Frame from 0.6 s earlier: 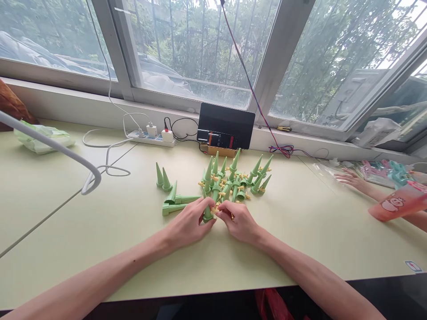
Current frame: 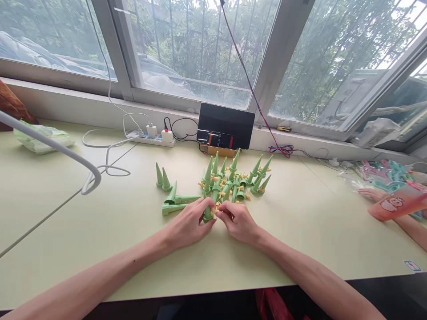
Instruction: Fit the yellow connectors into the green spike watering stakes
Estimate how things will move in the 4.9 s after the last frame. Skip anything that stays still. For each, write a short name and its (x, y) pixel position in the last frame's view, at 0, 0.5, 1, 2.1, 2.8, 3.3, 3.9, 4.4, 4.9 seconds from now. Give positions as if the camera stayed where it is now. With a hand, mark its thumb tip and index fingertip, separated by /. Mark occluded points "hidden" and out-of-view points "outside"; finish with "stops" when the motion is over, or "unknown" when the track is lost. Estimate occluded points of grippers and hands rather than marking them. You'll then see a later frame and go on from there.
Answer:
left hand: (213, 217)/(213, 213) (213, 217)/(214, 212) (213, 216)/(215, 211) (212, 220)/(214, 216) (213, 219)/(214, 214) (214, 216)/(214, 209) (215, 223)/(220, 199) (215, 228)/(225, 204) (213, 224)/(220, 194)
right hand: (218, 213)/(219, 218) (218, 213)/(220, 218) (219, 213)/(220, 218) (220, 221)/(223, 226) (219, 221)/(223, 226) (220, 214)/(223, 220) (220, 208)/(218, 210) (215, 216)/(216, 219) (218, 215)/(219, 217)

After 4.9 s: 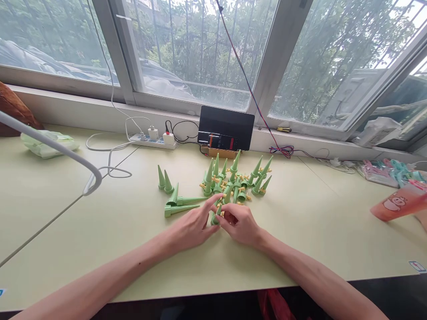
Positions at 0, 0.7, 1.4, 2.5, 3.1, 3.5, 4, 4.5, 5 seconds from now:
green watering spike: (216, 216) (217, 210) (221, 207) stops
green watering spike: (189, 201) (189, 201) hidden (200, 202) (198, 204) (199, 207) (204, 199) stops
left hand: (215, 225)/(221, 195) (214, 219)/(217, 191) (201, 200)/(205, 202) (199, 201)/(197, 206) (202, 194)/(202, 199) (202, 194)/(200, 197) (207, 201)/(203, 206) (206, 205)/(204, 207) (208, 204)/(197, 209)
right hand: (220, 216)/(220, 218) (221, 210)/(223, 215) (222, 207)/(221, 202) (212, 230)/(222, 239) (214, 229)/(222, 238) stops

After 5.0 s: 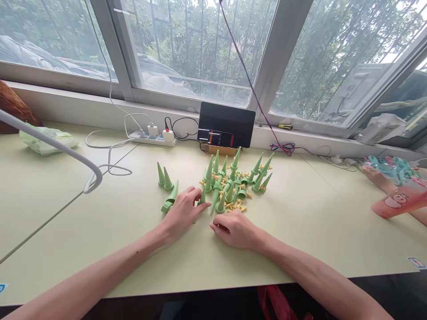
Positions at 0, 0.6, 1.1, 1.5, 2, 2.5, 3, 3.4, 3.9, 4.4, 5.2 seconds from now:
green watering spike: (203, 197) (203, 198) (203, 196) (203, 200) (204, 202) (205, 203) (205, 202) (207, 207) stops
yellow connector: hidden hidden hidden hidden (229, 207) (228, 207) (228, 201) (219, 210) (217, 211) stops
left hand: (207, 201)/(197, 206) (206, 199)/(204, 204) (207, 195)/(204, 201) (205, 193)/(198, 205) (207, 195)/(196, 207) (207, 195)/(197, 208) (207, 194)/(199, 206) (211, 197)/(197, 210) (211, 200)/(197, 211) (212, 202)/(197, 212) (212, 202)/(201, 213)
right hand: (214, 224)/(223, 234) (232, 202)/(234, 208) (235, 203)/(234, 207) (234, 204)/(234, 208) (233, 207)/(231, 208) (232, 208)/(232, 209) (231, 202)/(235, 206) (220, 213)/(221, 216) (218, 214)/(220, 216) (218, 215)/(219, 218) (219, 212)/(217, 214)

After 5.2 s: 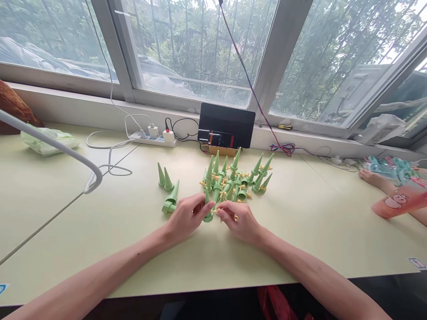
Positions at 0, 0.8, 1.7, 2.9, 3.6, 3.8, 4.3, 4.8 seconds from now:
yellow connector: (216, 212) (217, 212) (218, 214) (221, 229) (215, 234) (214, 233) (215, 232) (221, 211)
left hand: (212, 202)/(202, 213) (212, 204)/(203, 215) (213, 207)/(206, 217) (217, 214)/(205, 222) (211, 202)/(196, 213) (211, 202)/(196, 213) (211, 203)/(196, 214) (204, 195)/(193, 210)
right hand: (219, 212)/(217, 214) (221, 211)/(215, 212) (221, 212)/(216, 213) (219, 215)/(215, 213) (217, 238)/(220, 235) (217, 237)/(220, 235) (218, 235)/(219, 235) (220, 214)/(222, 216)

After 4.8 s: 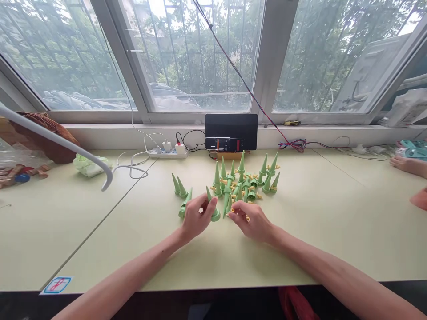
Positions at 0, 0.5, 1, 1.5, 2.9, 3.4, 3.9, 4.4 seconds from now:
green watering spike: (213, 208) (212, 205) (219, 209) (222, 208) (221, 209) (221, 210) stops
left hand: (214, 198)/(205, 212) (212, 193)/(208, 207) (221, 199)/(212, 213) (224, 198)/(214, 212) (223, 200)/(214, 212) (222, 200)/(212, 213) (226, 204)/(218, 216) (224, 201)/(212, 215)
right hand: (231, 214)/(234, 217) (235, 208)/(235, 209) (234, 210)/(235, 212) (234, 210)/(233, 210) (232, 210)/(234, 212) (230, 212)/(234, 217) (231, 209)/(237, 220) (228, 216)/(227, 209)

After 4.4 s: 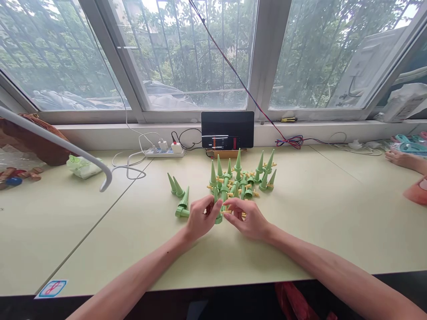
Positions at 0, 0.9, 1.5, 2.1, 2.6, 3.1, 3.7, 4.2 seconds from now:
green watering spike: (218, 212) (217, 212) (216, 213) (217, 214) (217, 213) (217, 212) (219, 210) (221, 203)
left hand: (220, 200)/(209, 215) (220, 199)/(208, 214) (219, 200)/(208, 214) (220, 201)/(208, 215) (220, 202)/(208, 215) (220, 202)/(209, 214) (222, 204)/(212, 216) (214, 194)/(208, 210)
right hand: (225, 215)/(223, 208) (224, 216)/(222, 212) (224, 218)/(222, 213) (224, 218)/(224, 220) (225, 215)/(235, 226) (225, 214)/(237, 224) (225, 211)/(231, 227) (230, 205)/(238, 217)

